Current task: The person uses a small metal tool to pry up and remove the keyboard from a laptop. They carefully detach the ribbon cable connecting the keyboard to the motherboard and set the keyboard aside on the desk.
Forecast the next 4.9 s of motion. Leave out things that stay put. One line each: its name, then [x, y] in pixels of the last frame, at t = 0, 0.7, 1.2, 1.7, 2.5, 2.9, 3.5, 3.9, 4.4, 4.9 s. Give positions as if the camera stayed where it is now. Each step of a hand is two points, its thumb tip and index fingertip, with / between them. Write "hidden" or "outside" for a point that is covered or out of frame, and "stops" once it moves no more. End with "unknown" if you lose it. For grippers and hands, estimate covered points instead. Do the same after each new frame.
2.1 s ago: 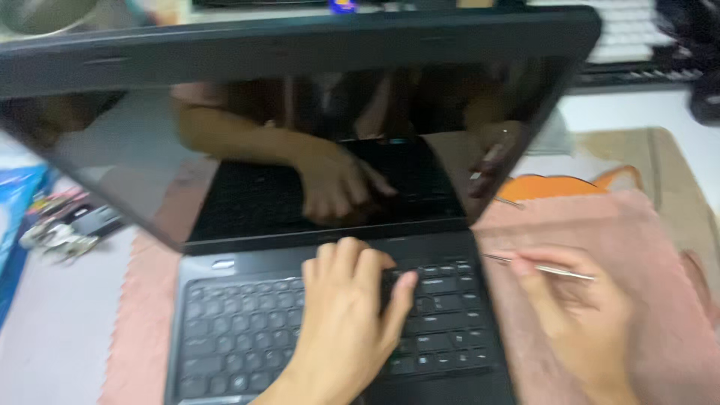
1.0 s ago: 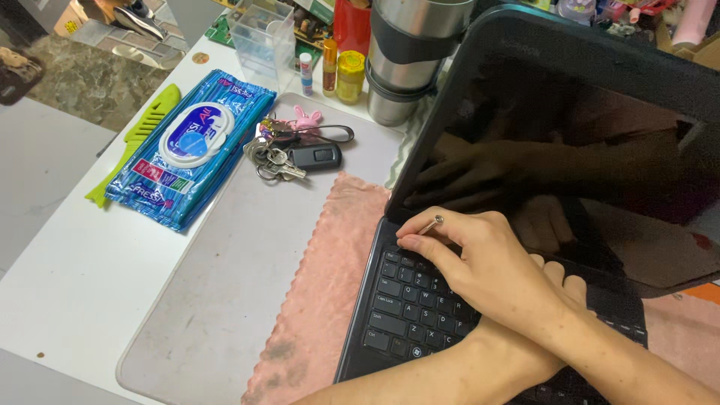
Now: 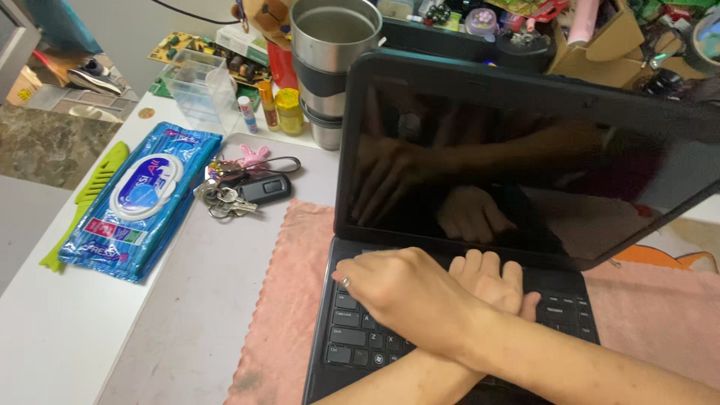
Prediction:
black laptop keyboard: [461, 335] [458, 334] [467, 334] [458, 333] [454, 331] [459, 328] [476, 314] [478, 321] [486, 306] [472, 281]
thin silver flat-tip screwdriver: [344, 281] [365, 252] [564, 245] [629, 308] [641, 329] [649, 327] [650, 327] [657, 331] [662, 346] [683, 334]
left hand: [532, 301]/[503, 291] [549, 301]/[503, 297] [545, 308]/[511, 280] [540, 297]/[506, 303] [527, 242]/[517, 253] [409, 204]/[411, 224] [347, 306]/[351, 270] [333, 289]/[349, 265] [343, 312]/[351, 289] [344, 282]/[348, 278]
right hand: [356, 280]/[373, 300] [358, 258]/[351, 265] [548, 245]/[523, 272] [612, 314]/[598, 289] [605, 320]/[595, 335] [614, 321]/[592, 304] [615, 322]/[601, 299] [613, 324]/[585, 290] [635, 327]/[588, 317] [648, 328]/[629, 320]

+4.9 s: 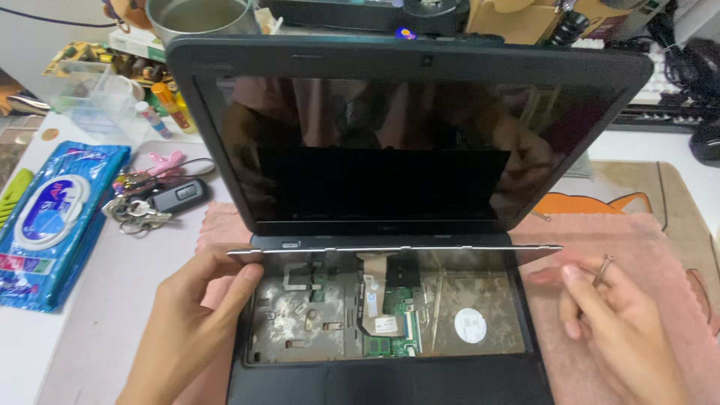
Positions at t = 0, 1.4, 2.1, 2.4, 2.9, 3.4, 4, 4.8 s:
black laptop keyboard: [391, 255] [394, 254] [397, 251] [397, 249] [397, 255] [394, 252] [385, 238] [396, 251]
thin silver flat-tip screwdriver: [599, 276] [405, 315] [435, 301] [424, 316] [408, 339] hidden hidden [451, 308]
left hand: [256, 276]/[262, 272] [273, 272]/[271, 275] [273, 273]/[258, 285] [274, 272]/[251, 288] [273, 273]/[263, 282] [274, 271]/[248, 288] [272, 269]/[250, 285] [275, 276]/[262, 285]
right hand: [568, 275]/[552, 270] [393, 331]/[393, 334] [441, 318]/[413, 309] [437, 325]/[414, 316] [394, 346]/[394, 317] [395, 341]/[394, 324] [392, 334]/[387, 303] [409, 275]/[416, 241]

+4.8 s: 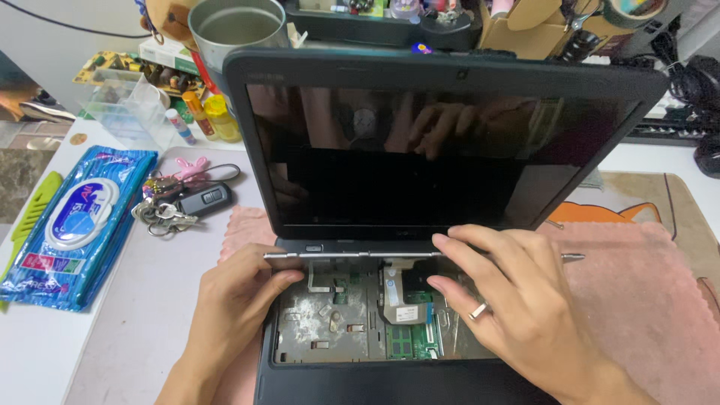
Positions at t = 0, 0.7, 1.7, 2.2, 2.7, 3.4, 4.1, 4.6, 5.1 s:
black laptop keyboard: [419, 258] [518, 318] outside outside outside outside outside outside outside
thin silver flat-tip screwdriver: [477, 313] outside outside hidden hidden hidden outside outside outside
left hand: [298, 281]/[285, 290] [326, 303]/[378, 278] outside/[612, 397] [544, 343]/[595, 324] [453, 139]/[471, 145] [417, 140]/[432, 153] [381, 151]/[392, 157] [351, 124]/[350, 150] unknown
right hand: [433, 281]/[442, 247] [543, 322]/[539, 312] outside outside outside outside outside outside outside

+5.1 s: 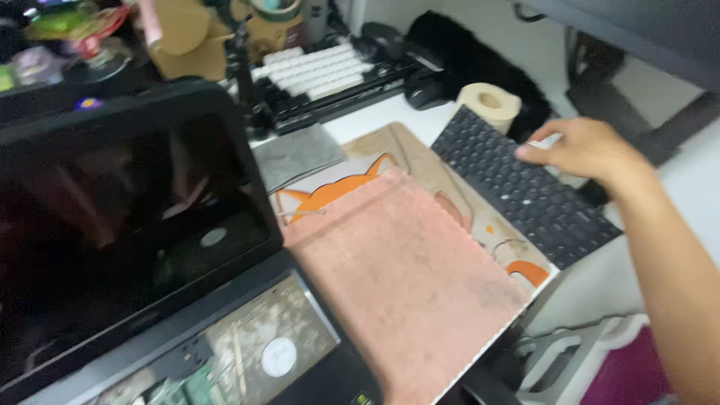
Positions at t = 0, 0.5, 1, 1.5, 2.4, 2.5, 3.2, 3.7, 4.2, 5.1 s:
black laptop keyboard: [524, 187] [168, 272] stops
thin silver flat-tip screwdriver: [484, 190] [426, 241] [355, 270] stops
thin silver dark-tipped screwdriver: [302, 215] [302, 215] [302, 215] [312, 218] [331, 224] [329, 224] [193, 371] stops
right hand: [517, 160]/[531, 152] [430, 256]/[426, 243] [337, 259]/[340, 255] [324, 216]/[322, 214] [322, 233]/[322, 222] [325, 229]/[330, 217] [176, 395]/[161, 370] [178, 397]/[168, 374] [174, 402]/[163, 385] [183, 399]/[167, 385]

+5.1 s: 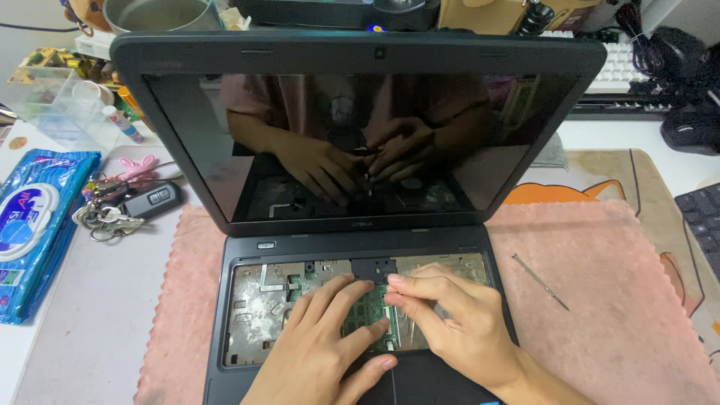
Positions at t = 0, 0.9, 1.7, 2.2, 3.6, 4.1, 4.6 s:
thin silver dark-tipped screwdriver: [395, 289] [395, 295] [397, 287] [400, 284] [412, 295] [399, 287] [399, 289]
left hand: [396, 367]/[384, 331] [394, 365]/[385, 330] [392, 362]/[386, 332] [392, 362]/[386, 331] [390, 361]/[387, 333] [389, 359]/[385, 331] [386, 353]/[385, 328]
right hand: [390, 306]/[395, 290] [390, 306]/[391, 289] [395, 299]/[392, 278] [404, 296]/[389, 273] [395, 311]/[409, 287] [393, 297]/[393, 270] [391, 302]/[392, 273]

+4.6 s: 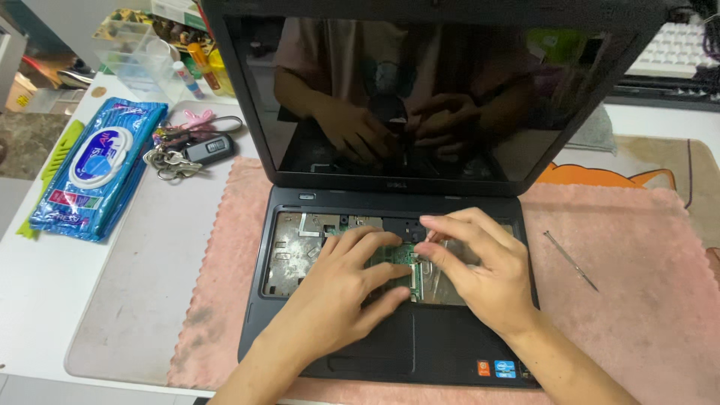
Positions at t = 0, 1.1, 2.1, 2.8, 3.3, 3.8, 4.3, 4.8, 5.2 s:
thin silver dark-tipped screwdriver: [428, 241] [435, 239] [448, 232] [447, 231] [447, 233] [447, 234] [451, 234] [442, 238] [448, 233]
left hand: [409, 298]/[410, 278] [415, 281]/[416, 262] [410, 259]/[407, 260] [407, 255]/[406, 258] [412, 269]/[411, 265] [404, 257]/[405, 260] [403, 257]/[406, 258] [414, 266]/[417, 256] [412, 264]/[409, 264]
right hand: [419, 253]/[423, 225] [439, 247]/[441, 216] [460, 235]/[468, 209] [458, 234]/[466, 209] [457, 235]/[464, 210] [457, 234]/[464, 210] [459, 234]/[467, 209] [449, 241]/[457, 215] [451, 241]/[458, 215]

